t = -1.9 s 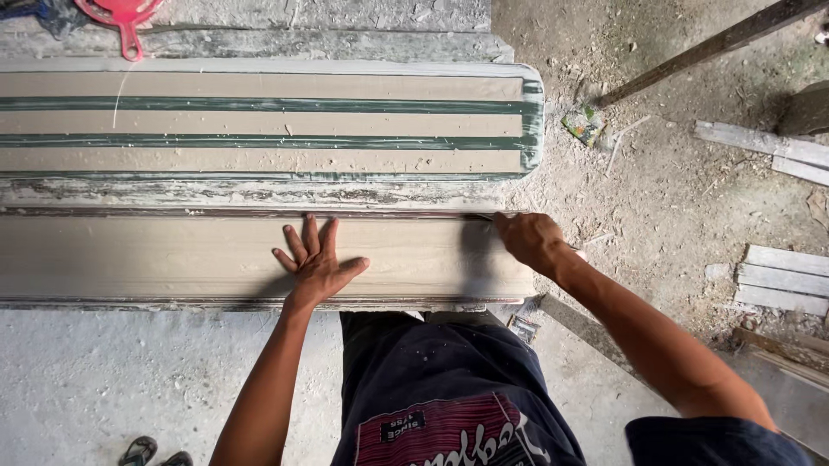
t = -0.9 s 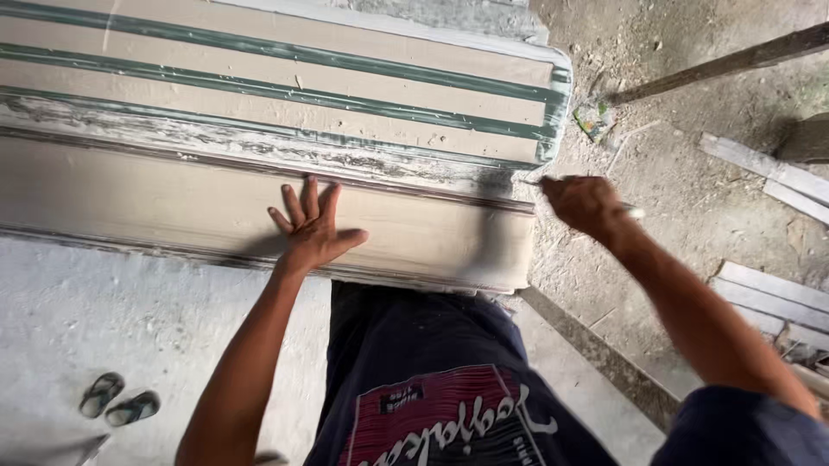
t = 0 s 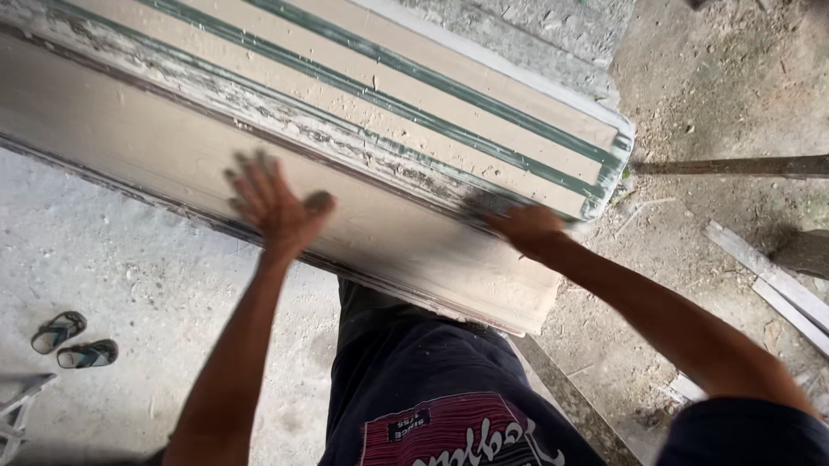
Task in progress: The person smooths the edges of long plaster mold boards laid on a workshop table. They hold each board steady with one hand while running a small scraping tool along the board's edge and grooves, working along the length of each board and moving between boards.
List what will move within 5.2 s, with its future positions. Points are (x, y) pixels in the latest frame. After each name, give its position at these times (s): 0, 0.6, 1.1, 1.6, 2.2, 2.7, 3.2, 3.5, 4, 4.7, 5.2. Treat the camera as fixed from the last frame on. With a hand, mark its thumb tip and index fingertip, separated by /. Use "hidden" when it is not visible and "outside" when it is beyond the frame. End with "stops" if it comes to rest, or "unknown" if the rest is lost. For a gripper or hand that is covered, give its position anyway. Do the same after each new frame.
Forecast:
metal scraper with handle: (501, 212) (369, 149) (434, 182) (285, 138) (526, 234) (284, 121) (419, 164) (253, 90) (268, 104) (262, 93) (189, 80)
left hand: (343, 204)/(281, 158) (341, 213)/(269, 157) (360, 220)/(294, 165) (307, 226)/(272, 183) (239, 174)/(154, 121) (240, 172)/(150, 116) (247, 168)/(165, 114) (266, 177)/(205, 126) (106, 107)/(30, 65) (93, 101)/outside (114, 119)/(42, 69)
right hand: (520, 231)/(484, 216) (384, 173)/(367, 156) (445, 203)/(422, 180) (287, 154)/(293, 143) (548, 250)/(535, 233) (295, 144)/(284, 131) (414, 183)/(391, 163) (265, 114)/(248, 100) (267, 118)/(258, 103) (267, 108)/(253, 93) (200, 99)/(199, 83)

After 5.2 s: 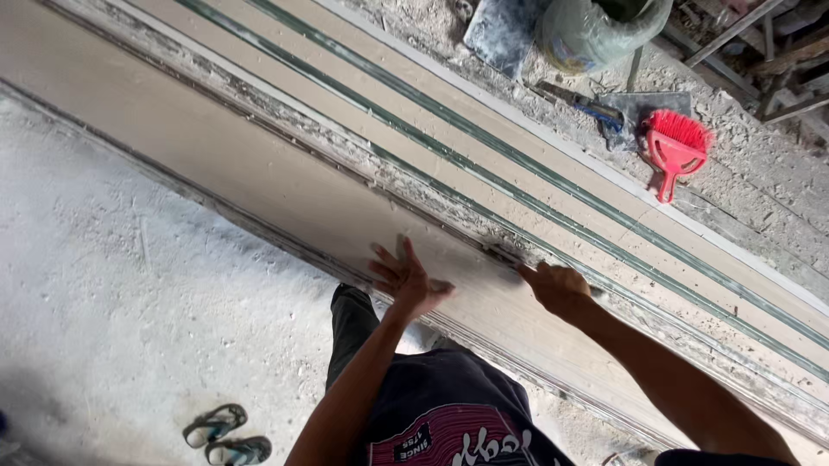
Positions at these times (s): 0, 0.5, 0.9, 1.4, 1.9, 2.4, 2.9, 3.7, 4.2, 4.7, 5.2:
metal scraper with handle: (521, 261) (564, 276) (411, 185) (472, 222) (459, 211) (298, 125) (424, 191) (367, 163) (98, 2) (177, 47) outside
left hand: (456, 286)/(401, 239) (403, 262)/(337, 222) (396, 256)/(331, 213) (400, 256)/(335, 213) (336, 202)/(267, 172) (303, 189)/(225, 150) (311, 189)/(239, 149) (152, 108)/(119, 79) (164, 114)/(90, 70) (171, 120)/(91, 67) (147, 104)/(72, 57)
right hand: (538, 283)/(524, 263) (560, 291)/(552, 279) (430, 205)/(407, 187) (482, 240)/(462, 227) (468, 228)/(446, 212) (320, 148)/(307, 138) (445, 213)/(423, 194) (377, 175)/(359, 157) (119, 28)/(108, 20) (186, 62)/(172, 53) (93, 21)/(103, 12)

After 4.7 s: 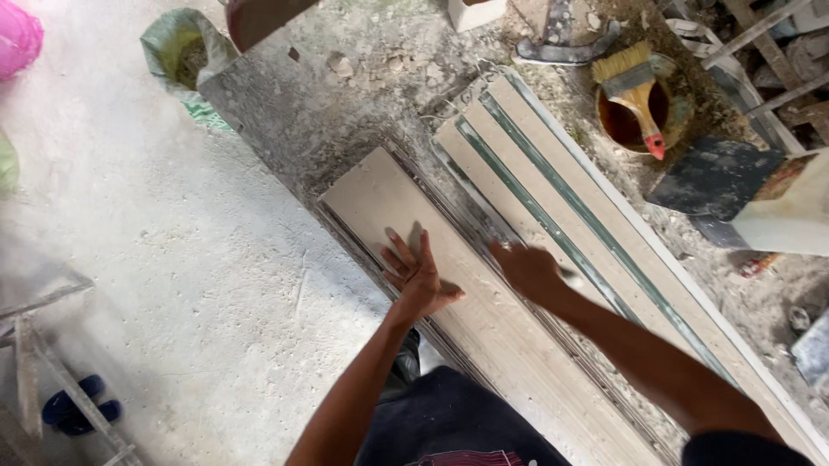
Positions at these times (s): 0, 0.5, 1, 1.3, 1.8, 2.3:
metal scraper with handle: (503, 241) (443, 176) (628, 402) (691, 462) (670, 449) outside
left hand: (467, 297)/(420, 233) (464, 290)/(411, 224) (460, 310)/(411, 268) (532, 410)/(498, 363) outside/(602, 456) outside
right hand: (510, 261)/(493, 240) (442, 199)/(448, 187) (626, 416)/(639, 412) outside/(688, 452) (673, 462)/(670, 452) outside

